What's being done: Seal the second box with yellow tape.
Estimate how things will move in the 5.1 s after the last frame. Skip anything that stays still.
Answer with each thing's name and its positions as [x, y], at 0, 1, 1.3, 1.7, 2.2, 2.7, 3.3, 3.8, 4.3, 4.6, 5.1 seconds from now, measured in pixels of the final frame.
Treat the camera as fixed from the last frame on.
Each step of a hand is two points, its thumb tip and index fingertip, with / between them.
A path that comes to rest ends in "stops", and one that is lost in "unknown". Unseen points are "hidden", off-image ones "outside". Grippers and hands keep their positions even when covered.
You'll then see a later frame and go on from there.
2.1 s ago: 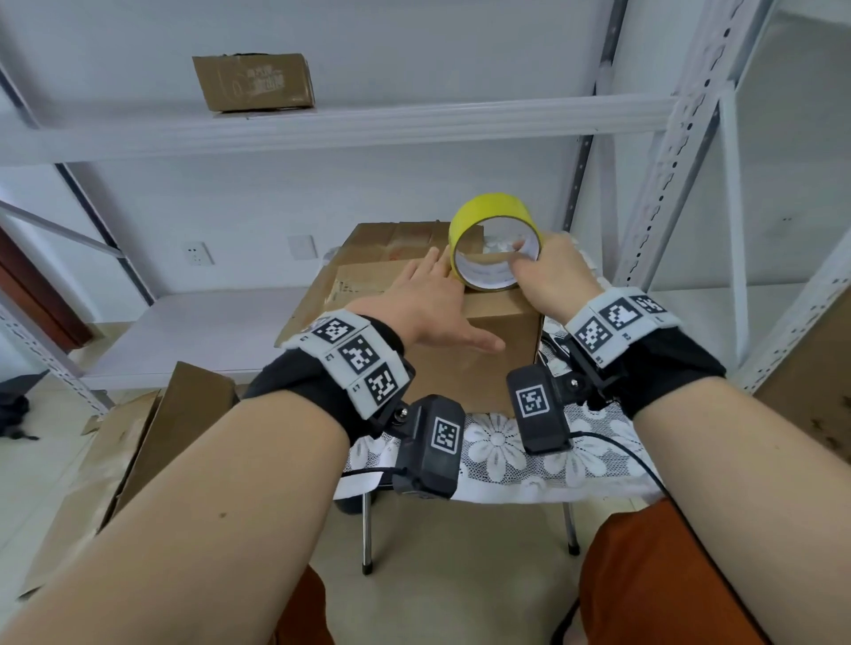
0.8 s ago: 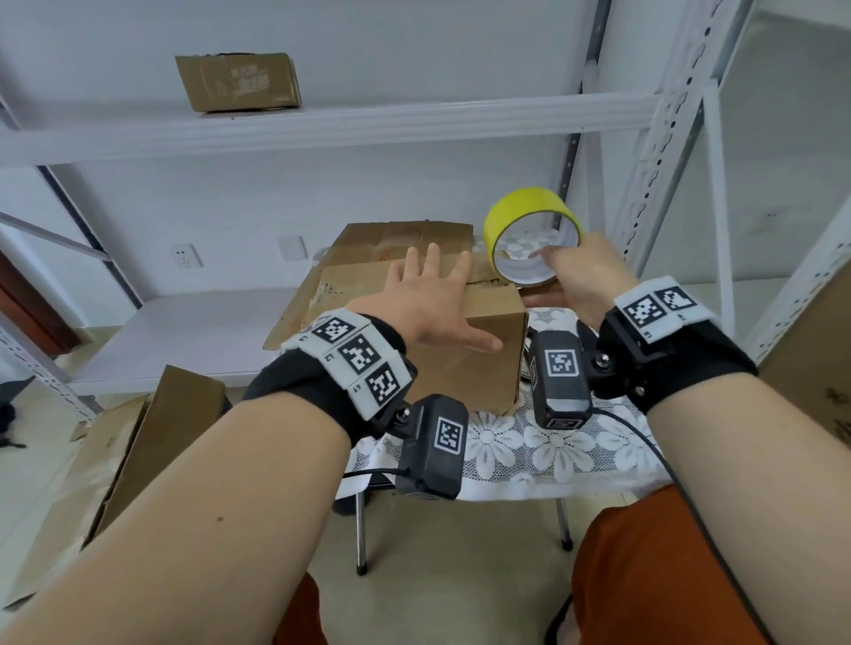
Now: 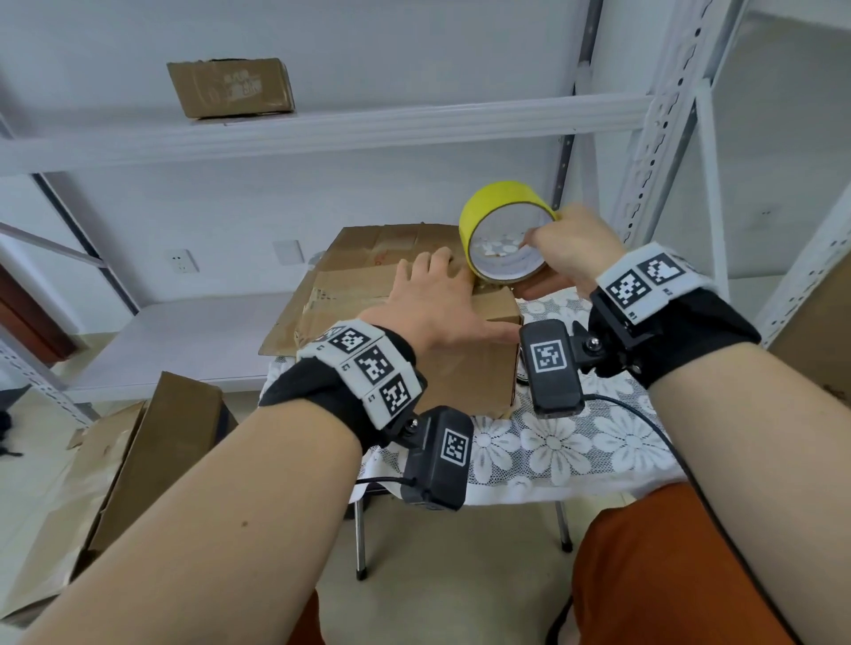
yellow tape roll: [507, 233] [549, 258] [551, 278] [548, 286] [550, 302] [540, 311] [538, 312] [538, 312] [538, 312] [526, 246] [478, 262]
small brown cardboard box: [412, 332] [414, 334] [417, 335] [416, 333] [413, 327] [402, 326] [398, 324] [391, 324] [422, 337] [398, 284] [359, 308]
black and white scissors: hidden [529, 366] [529, 366] [529, 366] [529, 366] [529, 366] [529, 366] [521, 365] [549, 367] [581, 311] [501, 295]
left hand: [522, 327]/[473, 264] [528, 329]/[495, 251] [530, 327]/[501, 255] [540, 325]/[488, 252] [510, 294]/[477, 250] [498, 284]/[482, 258] [512, 299]/[516, 270] [493, 273]/[490, 257] [489, 372]/[488, 252] [468, 306]/[475, 184] [430, 332]/[414, 222]
right hand: [533, 244]/[530, 252] [546, 277]/[537, 276] [538, 302]/[528, 302] [528, 312]/[517, 322] [530, 323]/[523, 327] [541, 324]/[538, 323] [532, 374]/[533, 371] [530, 362]/[556, 341] [541, 371]/[557, 371] [546, 319]/[563, 328] [484, 284]/[488, 343]

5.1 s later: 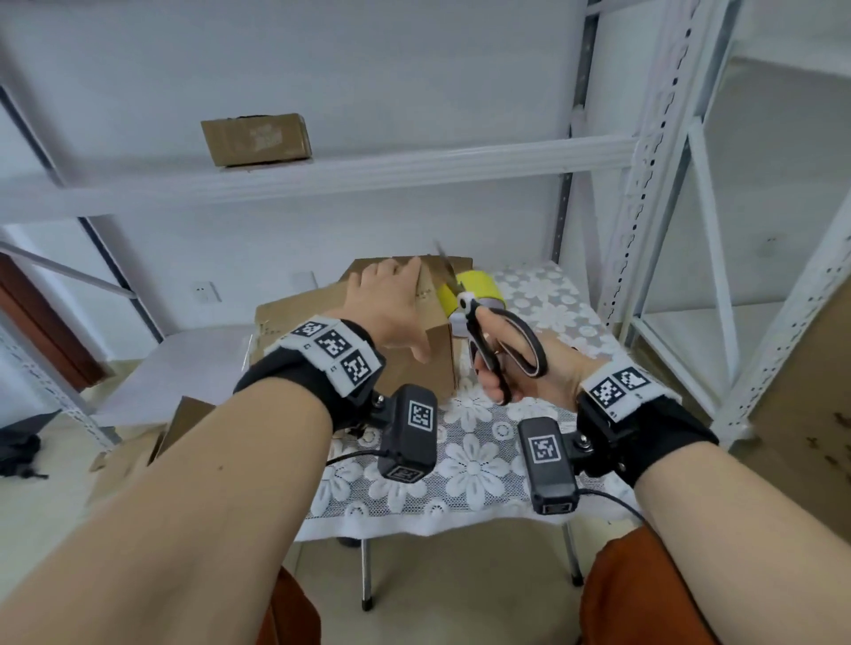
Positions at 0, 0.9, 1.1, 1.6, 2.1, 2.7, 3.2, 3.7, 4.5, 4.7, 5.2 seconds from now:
small brown cardboard box: [362, 335] [360, 336] [360, 337] [371, 334] [343, 334] [339, 336] [341, 332] [346, 332] stops
black and white scissors: [481, 323] [493, 364] [493, 367] [462, 355] [476, 357] [470, 356] [471, 357] stops
left hand: [427, 357]/[413, 257] [417, 352]/[402, 261] [419, 355]/[405, 262] [429, 352]/[421, 268] [468, 322]/[444, 302] [476, 313]/[455, 289] [482, 303]/[457, 279] [478, 285]/[448, 289] [495, 259]/[466, 262] [490, 259]/[463, 261] [477, 257]/[460, 260]
right hand: [470, 313]/[478, 367] [486, 343]/[503, 397] [481, 345]/[501, 408] [441, 328]/[455, 394] [437, 333]/[444, 389] [433, 328]/[442, 394] [440, 329]/[469, 388] [439, 331]/[455, 395] [454, 346]/[475, 383] [447, 345]/[467, 396] [453, 349]/[470, 396]

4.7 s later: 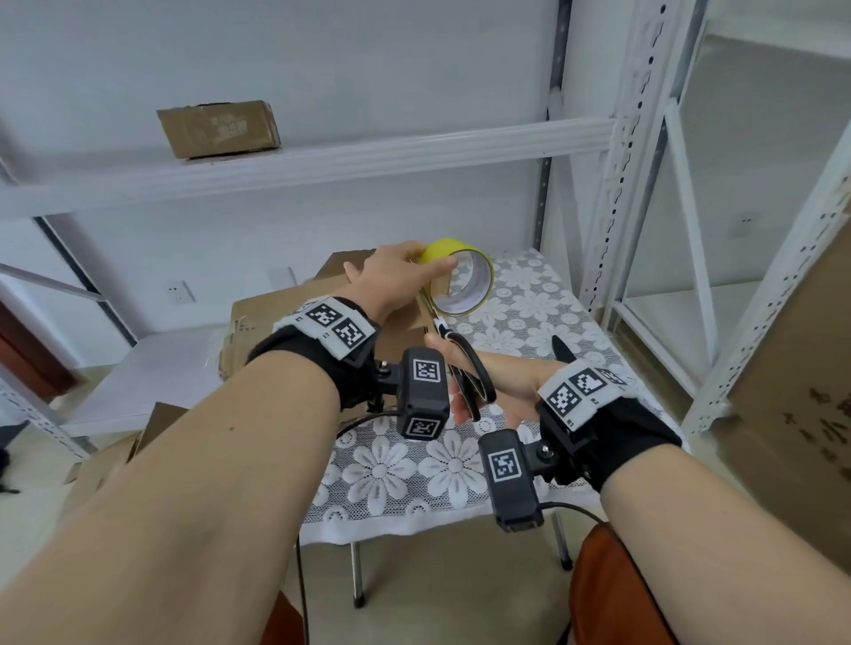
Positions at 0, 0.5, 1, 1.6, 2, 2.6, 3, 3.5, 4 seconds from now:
yellow tape roll: [457, 275] [457, 270] [451, 266] [453, 276] [478, 291] [505, 359] [508, 364] [531, 332] [531, 332]
black and white scissors: [456, 350] [457, 354] [457, 369] [476, 387] stops
left hand: [465, 249]/[440, 252] [453, 247]/[437, 251] [462, 248]/[441, 246] [456, 263]/[427, 246] [452, 308]/[415, 238] [402, 283]/[395, 249] [394, 287]/[393, 251] [363, 279]/[341, 264] [280, 302]/[225, 293]
right hand: [424, 341]/[447, 392] [431, 345]/[450, 392] [418, 358]/[455, 410] [473, 335]/[491, 332] [501, 293]/[490, 296] [525, 347]/[524, 349] [535, 349]/[538, 349] [375, 305]/[392, 267] [388, 296]/[397, 325]

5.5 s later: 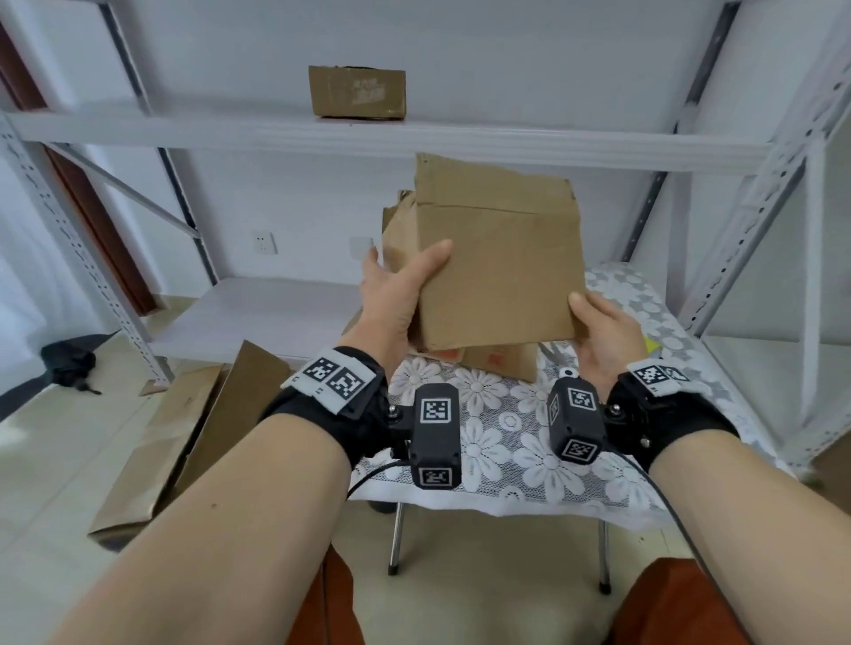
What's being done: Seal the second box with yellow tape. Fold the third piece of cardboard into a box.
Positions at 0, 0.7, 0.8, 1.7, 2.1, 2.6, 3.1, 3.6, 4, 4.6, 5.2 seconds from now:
small brown cardboard box: [487, 255] [370, 228] [357, 226] [618, 237] [647, 267] stops
cardboard carton with red stripe: [479, 356] [479, 356] [479, 356] [479, 356] [479, 356] [479, 356] [479, 356] [479, 356] [479, 356] [465, 289] [446, 285]
left hand: [459, 245]/[384, 249] [378, 286]/[271, 242] [374, 282]/[269, 250] [601, 307]/[579, 266] [609, 307]/[603, 282] [534, 318]/[548, 315] [491, 363]/[491, 367] [467, 355]/[462, 358] [466, 361]/[462, 362] [414, 341]/[410, 343] [434, 338]/[424, 334]
right hand: [569, 304]/[566, 291] [479, 287]/[492, 281] [484, 303]/[496, 306] [634, 256]/[632, 269] [657, 281]/[656, 287] [683, 282]/[701, 281] [647, 322]/[647, 326] [631, 321]/[635, 312] [623, 318]/[611, 303] [519, 330]/[527, 337] [494, 336]/[497, 329]

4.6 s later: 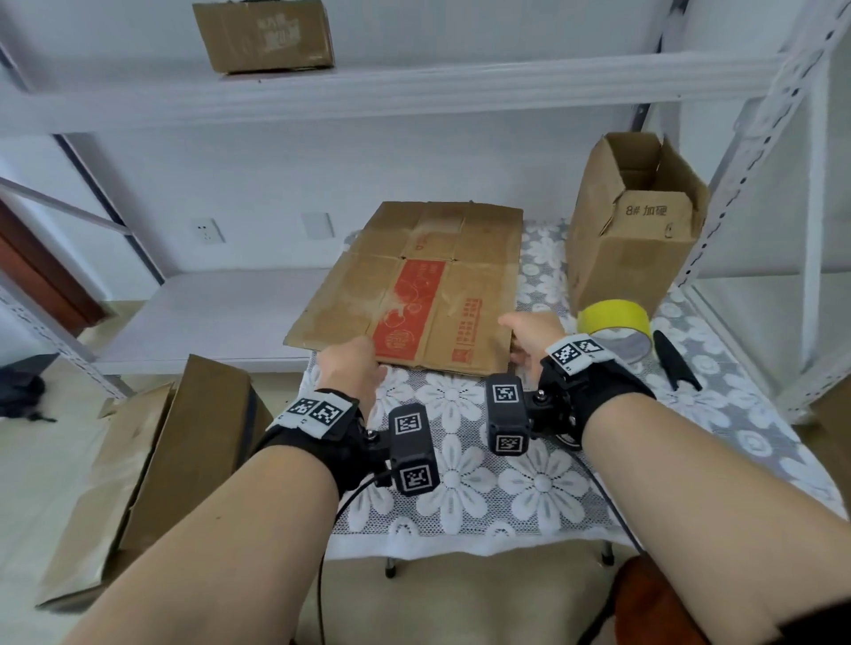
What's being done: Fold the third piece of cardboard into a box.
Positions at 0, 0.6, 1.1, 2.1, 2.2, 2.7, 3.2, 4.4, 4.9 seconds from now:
cardboard carton with red stripe: [423, 282] [402, 279] [403, 295] [395, 296] [396, 297] [394, 304] [390, 253] [434, 275] [422, 276]
left hand: [372, 349]/[370, 348] [396, 341]/[385, 334] [343, 373]/[346, 358] [382, 390]/[322, 359] [386, 379]/[327, 350] [328, 356]/[336, 314] [288, 322]/[281, 267] [299, 332]/[305, 332] [277, 276]/[275, 179]
right hand: [494, 322]/[505, 325] [465, 333]/[468, 322] [467, 323]/[470, 330] [431, 335]/[435, 343] [426, 335]/[432, 342] [447, 300]/[445, 318] [476, 280]/[523, 228] [572, 271]/[567, 290] [561, 260]/[615, 214]

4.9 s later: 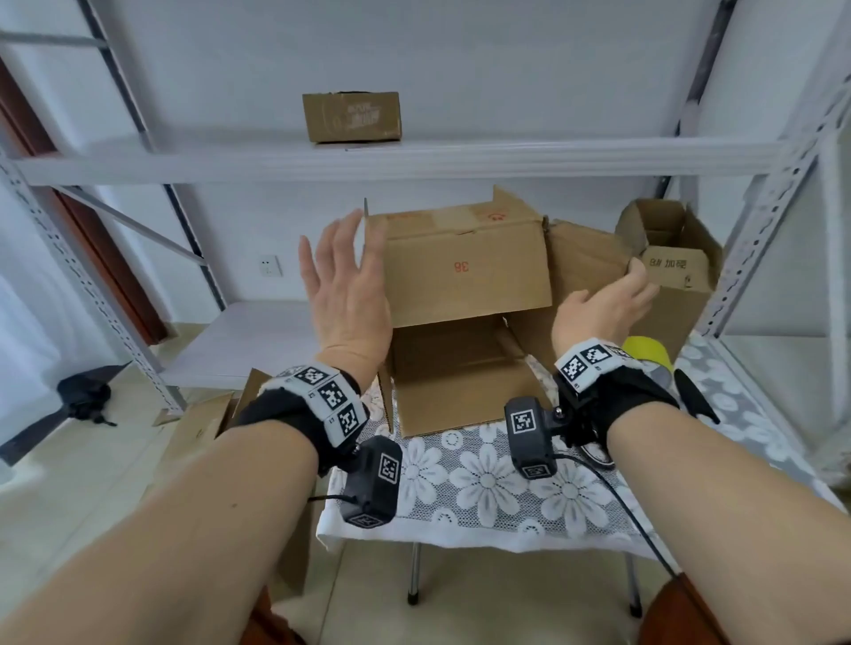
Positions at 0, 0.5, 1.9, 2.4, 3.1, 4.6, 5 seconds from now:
cardboard carton with red stripe: [468, 306] [466, 302] [472, 305] [465, 297] [466, 296] [495, 308] [499, 304]
left hand: [362, 294]/[373, 223] [356, 286]/[367, 264] [389, 308]/[417, 252] [386, 307]/[414, 253] [436, 324]/[408, 229] [387, 261]/[411, 260] [428, 296]/[425, 246]
right hand: [587, 296]/[633, 261] [525, 291]/[525, 242] [485, 434]/[478, 392] [472, 409]/[462, 379] [484, 333]/[465, 328] [496, 304]/[491, 309] [482, 302]/[492, 301]

